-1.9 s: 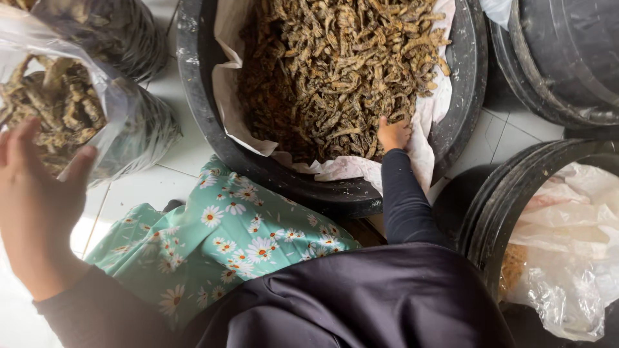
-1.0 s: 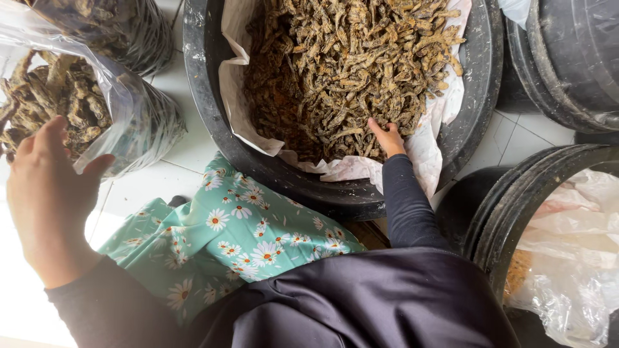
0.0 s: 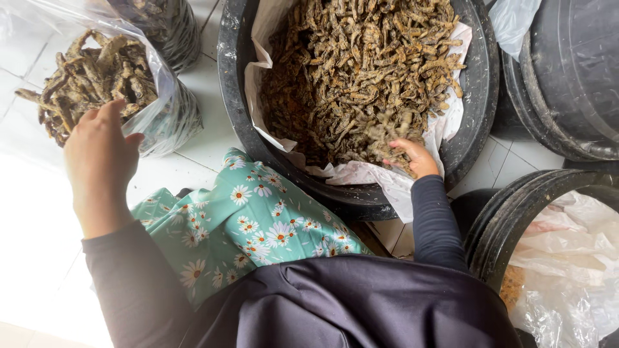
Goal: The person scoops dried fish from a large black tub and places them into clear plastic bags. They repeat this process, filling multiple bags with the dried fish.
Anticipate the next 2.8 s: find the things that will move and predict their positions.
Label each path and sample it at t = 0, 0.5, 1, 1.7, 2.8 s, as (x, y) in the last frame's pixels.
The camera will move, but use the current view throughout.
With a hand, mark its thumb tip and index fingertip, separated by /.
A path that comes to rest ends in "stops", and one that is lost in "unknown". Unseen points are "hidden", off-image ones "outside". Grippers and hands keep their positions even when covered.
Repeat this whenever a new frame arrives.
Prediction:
clear plastic bag full of dried fish: (111, 92) (111, 92) (114, 105) (105, 95) (39, 88)
handful of dried fish: (389, 145) (312, 45) (25, 78) hidden hidden
left hand: (139, 137)/(119, 102) (46, 131)/(28, 121) (47, 150)/outside (35, 147)/outside outside
right hand: (392, 144)/(391, 138) (320, 65)/(296, 44) (35, 115)/outside (75, 34)/(89, 13) (41, 16)/(69, 50)

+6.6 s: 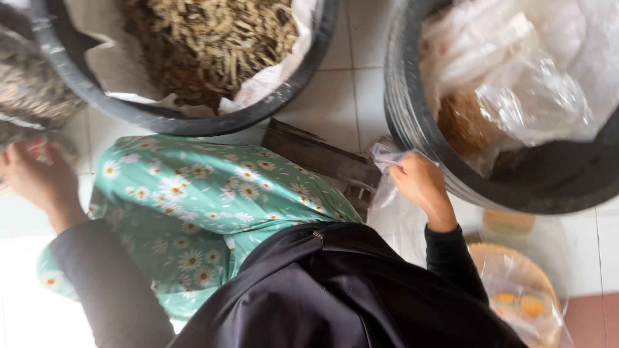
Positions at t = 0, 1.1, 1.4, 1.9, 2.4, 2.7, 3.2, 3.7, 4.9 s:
clear plastic bag with brown label: (395, 203) outside outside (0, 181) (37, 157) (35, 132) (39, 174) (9, 171) (9, 133)
left hand: (44, 155)/(36, 147) outside outside outside outside outside outside/(9, 193) outside outside
right hand: (398, 169)/(404, 174) outside (11, 55)/(20, 69) outside (91, 145)/(63, 125) (84, 152)/(50, 148) (45, 183)/outside (215, 60)/(240, 31) (228, 107)/(229, 76)

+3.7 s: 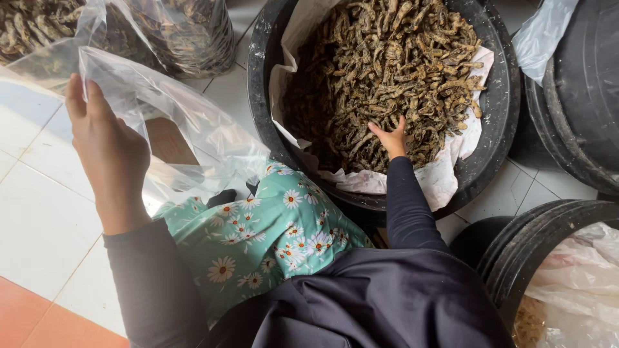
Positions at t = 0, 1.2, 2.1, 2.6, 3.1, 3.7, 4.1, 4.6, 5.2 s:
clear plastic bag with brown label: (179, 135) (204, 102) (212, 102) (204, 126) (194, 118) (192, 112) (187, 111) (188, 114) (203, 127)
handful of dried fish: hidden hidden (382, 120) (178, 86) (201, 140) (201, 140) (201, 140) (201, 140) hidden
handful of dried fish: hidden hidden hidden hidden hidden hidden hidden (353, 126) (182, 105)
left hand: (112, 127)/(91, 88) (155, 124)/(127, 79) (155, 121)/(134, 69) (144, 128)/(120, 64) (137, 139)/(118, 78) (127, 143)/(114, 83) (125, 145)/(111, 84) stops
right hand: (369, 124)/(403, 114) (341, 157)/(358, 131) (372, 124)/(383, 109) (198, 106)/(181, 72) (195, 120)/(182, 98) (321, 148)/(340, 121) (328, 145)/(333, 119) (348, 113)/(349, 106) (184, 113)/(152, 94)

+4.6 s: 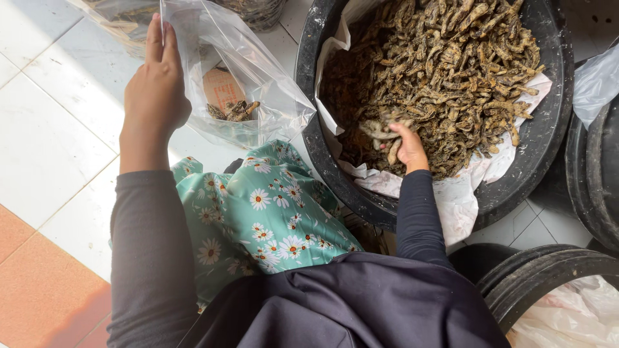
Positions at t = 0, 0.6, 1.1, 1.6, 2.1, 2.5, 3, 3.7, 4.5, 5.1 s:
clear plastic bag with brown label: (234, 79) (246, 97) (230, 80) (226, 73) (216, 71) (226, 73) (218, 77) (236, 75) (224, 83) (246, 70)
handful of dried fish: (385, 135) (236, 71) (207, 89) hidden hidden hidden hidden hidden hidden hidden
handful of dried fish: hidden hidden hidden hidden hidden hidden hidden (387, 114) (228, 93) hidden
left hand: (162, 93)/(163, 23) (163, 96)/(161, 24) (156, 97)/(158, 32) (153, 101)/(158, 36) (153, 105)/(155, 43) (161, 104)/(163, 46) (187, 114)/(174, 96) (204, 121)/(177, 53) (203, 120)/(165, 68) (233, 117)/(208, 87)
right hand: (386, 121)/(387, 115) (239, 80)/(208, 49) (336, 69)/(332, 45) (352, 154)/(353, 142) (332, 117)/(316, 103) (331, 131)/(321, 99) (326, 117)/(314, 102) (380, 105)/(390, 99) (241, 121)/(234, 77) (279, 91)/(264, 41)

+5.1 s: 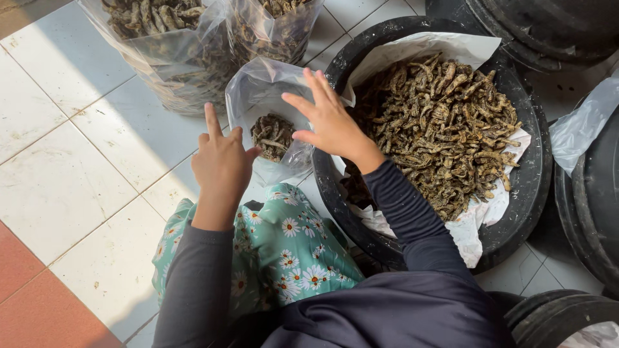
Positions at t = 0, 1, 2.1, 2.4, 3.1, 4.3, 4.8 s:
left hand: (257, 158)/(239, 133) (229, 132)/(231, 109) (228, 136)/(232, 112) (226, 135)/(229, 110) (231, 138)/(232, 93) (216, 150)/(211, 95) (221, 144)/(215, 96)
right hand: (297, 138)/(288, 99) (369, 143)/(392, 116) (394, 129)/(394, 115) (396, 130)/(393, 118) (432, 132)/(433, 113) (404, 143)/(423, 106) (383, 175)/(388, 144)

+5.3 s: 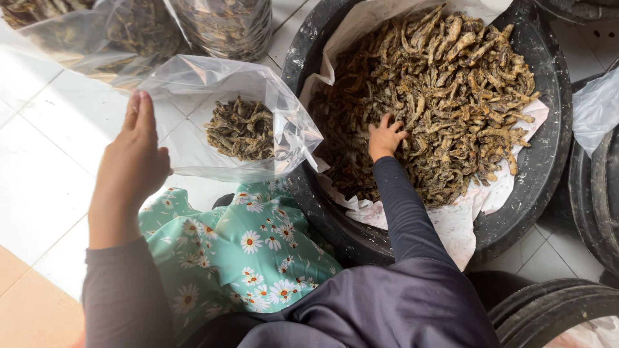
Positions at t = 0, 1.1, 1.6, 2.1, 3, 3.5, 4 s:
clear plastic bag with brown label: (232, 121) (250, 108) (253, 112) (230, 105) (211, 105) (209, 122) (209, 122)
handful of dried fish: hidden (444, 134) (272, 74) (216, 121) hidden hidden hidden
left hand: (160, 154)/(140, 92) (210, 169)/(145, 89) (195, 150)/(152, 77) (187, 147)/(134, 65) (267, 157)/(277, 151) (210, 137)/(206, 113) (168, 130)/(142, 112)
right hand: (378, 146)/(372, 126) (420, 132)/(449, 125) (253, 116)/(268, 83) (258, 176)/(220, 148) (374, 142)/(383, 133) (314, 130)/(321, 106) (329, 192)/(325, 159)

